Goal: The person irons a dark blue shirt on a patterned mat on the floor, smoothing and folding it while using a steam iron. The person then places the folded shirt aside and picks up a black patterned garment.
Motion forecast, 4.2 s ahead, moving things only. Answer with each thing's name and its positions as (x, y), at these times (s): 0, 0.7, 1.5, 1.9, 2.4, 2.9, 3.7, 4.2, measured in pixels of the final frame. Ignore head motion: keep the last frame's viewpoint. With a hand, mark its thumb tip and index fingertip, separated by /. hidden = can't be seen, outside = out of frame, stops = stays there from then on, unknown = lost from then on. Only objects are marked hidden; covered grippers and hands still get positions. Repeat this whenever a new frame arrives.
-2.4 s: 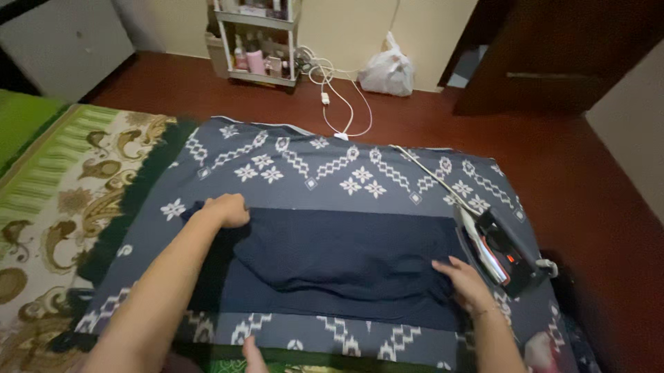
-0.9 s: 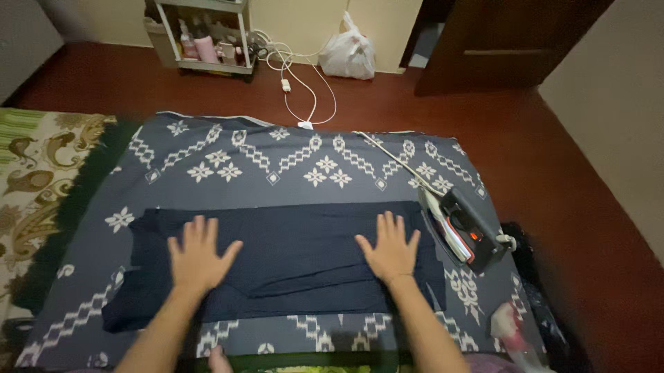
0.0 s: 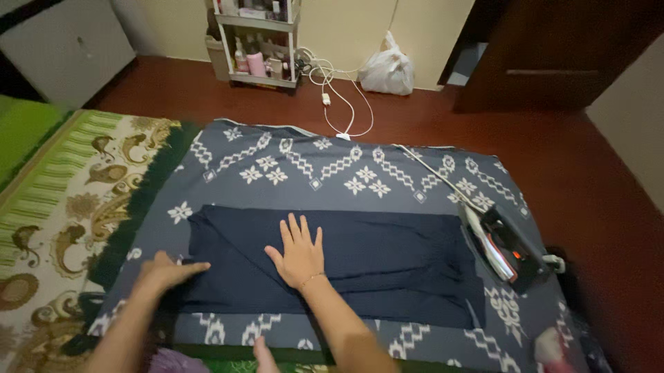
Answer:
dark blue shirt: (327, 264) (331, 263) (412, 261) (415, 265) (395, 264) (405, 263) (394, 266) (389, 266)
left hand: (204, 267)/(162, 266) (236, 236)/(246, 220) (422, 275)/(419, 238) (429, 277)/(423, 238) (371, 198)/(364, 211) (371, 201)/(358, 194) (347, 242)/(321, 233) (335, 239)/(332, 246)
right hand: (268, 250)/(285, 222) (272, 243)/(280, 224) (466, 241)/(444, 221) (482, 245)/(462, 229) (442, 258)/(439, 246) (462, 253)/(480, 236) (402, 257)/(418, 241) (340, 324)/(340, 349)

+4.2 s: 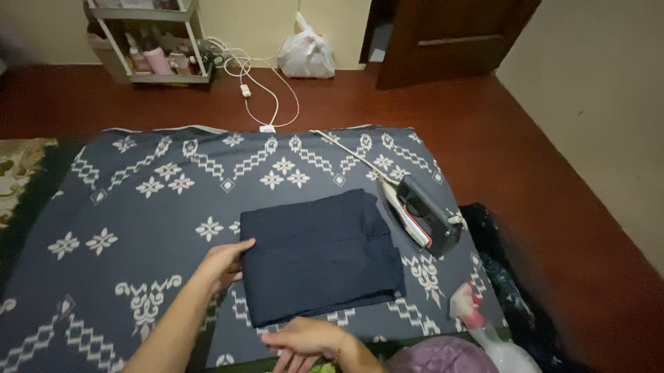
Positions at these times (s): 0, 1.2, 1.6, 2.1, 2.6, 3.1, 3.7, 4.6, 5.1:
dark blue shirt: (317, 257) (298, 288) (288, 244) (286, 241) (284, 246) (286, 245) (277, 239) stops
steam iron: (421, 214) (421, 214) (421, 214) (421, 214) (421, 214) (421, 214) (411, 212) (263, 266) (239, 207)
left hand: (255, 243)/(257, 249) (286, 246)/(280, 250) (250, 197)/(249, 198) (257, 268)/(255, 273) (240, 254)/(231, 256) (244, 222)/(237, 227) (242, 310)/(242, 311) (247, 308)/(234, 320) (239, 306)/(222, 325)
right hand: (267, 330)/(273, 354) (356, 264)/(349, 263) (336, 181)/(334, 186) (321, 261)/(319, 259) (325, 244)/(338, 239) (328, 219)/(340, 223) (407, 204)/(427, 200) (256, 264)/(276, 250) (227, 208)/(246, 194)

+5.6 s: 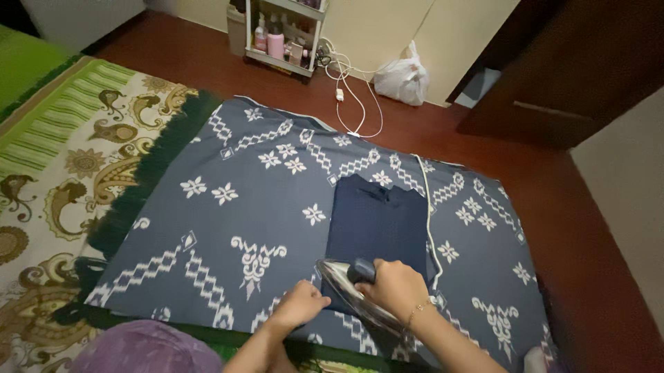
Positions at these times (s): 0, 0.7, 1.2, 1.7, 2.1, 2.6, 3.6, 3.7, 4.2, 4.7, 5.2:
steam iron: (361, 290) (358, 205) (357, 291) (421, 305) (417, 258) (411, 291) (419, 267) (416, 284) (415, 291) (416, 224) (406, 215)
left hand: (328, 301)/(313, 312) (329, 299)/(316, 311) (308, 276)/(304, 283) (368, 338)/(371, 309) (375, 343)/(376, 308) (373, 345)/(375, 306) (361, 332)/(368, 300) (363, 324)/(369, 297) (364, 309)/(373, 301) stops
right hand: (357, 289)/(377, 280) (348, 197)/(364, 191) (354, 286)/(374, 278) (415, 298)/(440, 293) (410, 250)/(434, 248) (407, 276)/(433, 281) (416, 252)/(436, 255) (415, 269)/(436, 274) (412, 287)/(436, 287) (414, 218)/(436, 217) (403, 205)/(421, 205)

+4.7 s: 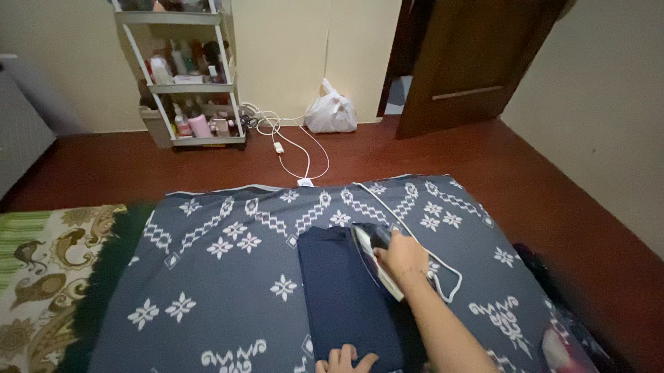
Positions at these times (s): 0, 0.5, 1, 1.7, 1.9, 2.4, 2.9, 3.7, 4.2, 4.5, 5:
steam iron: (379, 257) (369, 248) (395, 289) (371, 251) (380, 270) (397, 352) (394, 287) (422, 347) (369, 328) (352, 299) outside
left hand: (368, 362)/(371, 355) (369, 363)/(370, 352) outside/(380, 361) outside/(377, 361) outside/(378, 364) outside/(366, 356) outside/(364, 351) (326, 348)/(316, 358) (334, 369)/outside (329, 372)/outside outside
right hand: (375, 250)/(396, 240) (363, 238)/(380, 231) (386, 278)/(412, 270) (364, 240)/(383, 233) (373, 259)/(395, 249) (396, 347)/(421, 333) (390, 280)/(412, 272) (416, 340)/(434, 326) (369, 324)/(387, 308) (343, 294)/(358, 279) outside/(385, 364)

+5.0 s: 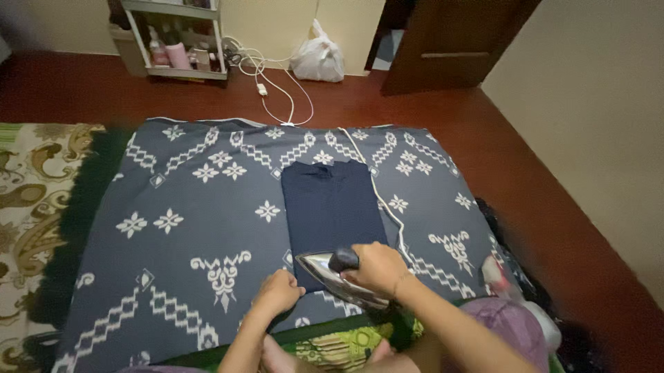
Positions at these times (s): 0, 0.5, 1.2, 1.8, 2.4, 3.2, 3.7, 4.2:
steam iron: (341, 276) (323, 284) (346, 270) (316, 226) (311, 182) (317, 206) (301, 188) (319, 242)
left hand: (302, 292)/(288, 297) (268, 284)/(262, 285) (283, 274)/(279, 283) (304, 277)/(292, 286) (308, 277)/(298, 283) stops
right hand: (345, 276)/(352, 264) (329, 286)/(335, 272) (350, 274)/(361, 257) (316, 224)/(327, 213) (312, 167)/(320, 163) (310, 200)/(328, 189) (302, 170)/(309, 166) (313, 233)/(328, 221)

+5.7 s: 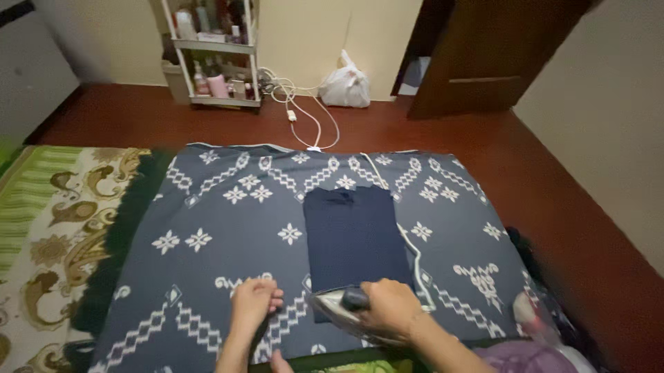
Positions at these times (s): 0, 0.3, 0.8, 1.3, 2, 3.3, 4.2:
dark blue shirt: (356, 247) (356, 247) (356, 247) (356, 247) (356, 247) (356, 247) (375, 281)
steam iron: (355, 312) (326, 312) (396, 296) (383, 235) (409, 297) (456, 254) (493, 266)
left hand: (271, 285)/(274, 285) (255, 292)/(257, 282) (329, 323)/(333, 303) (344, 320)/(350, 295) (349, 324)/(352, 302) (354, 303)/(358, 271) (407, 341)/(407, 311)
right hand: (363, 317)/(368, 300) (327, 318)/(333, 303) (392, 296)/(404, 283) (373, 232)/(384, 222) (399, 299)/(413, 284) (441, 244)/(452, 233) (393, 271)/(369, 264)

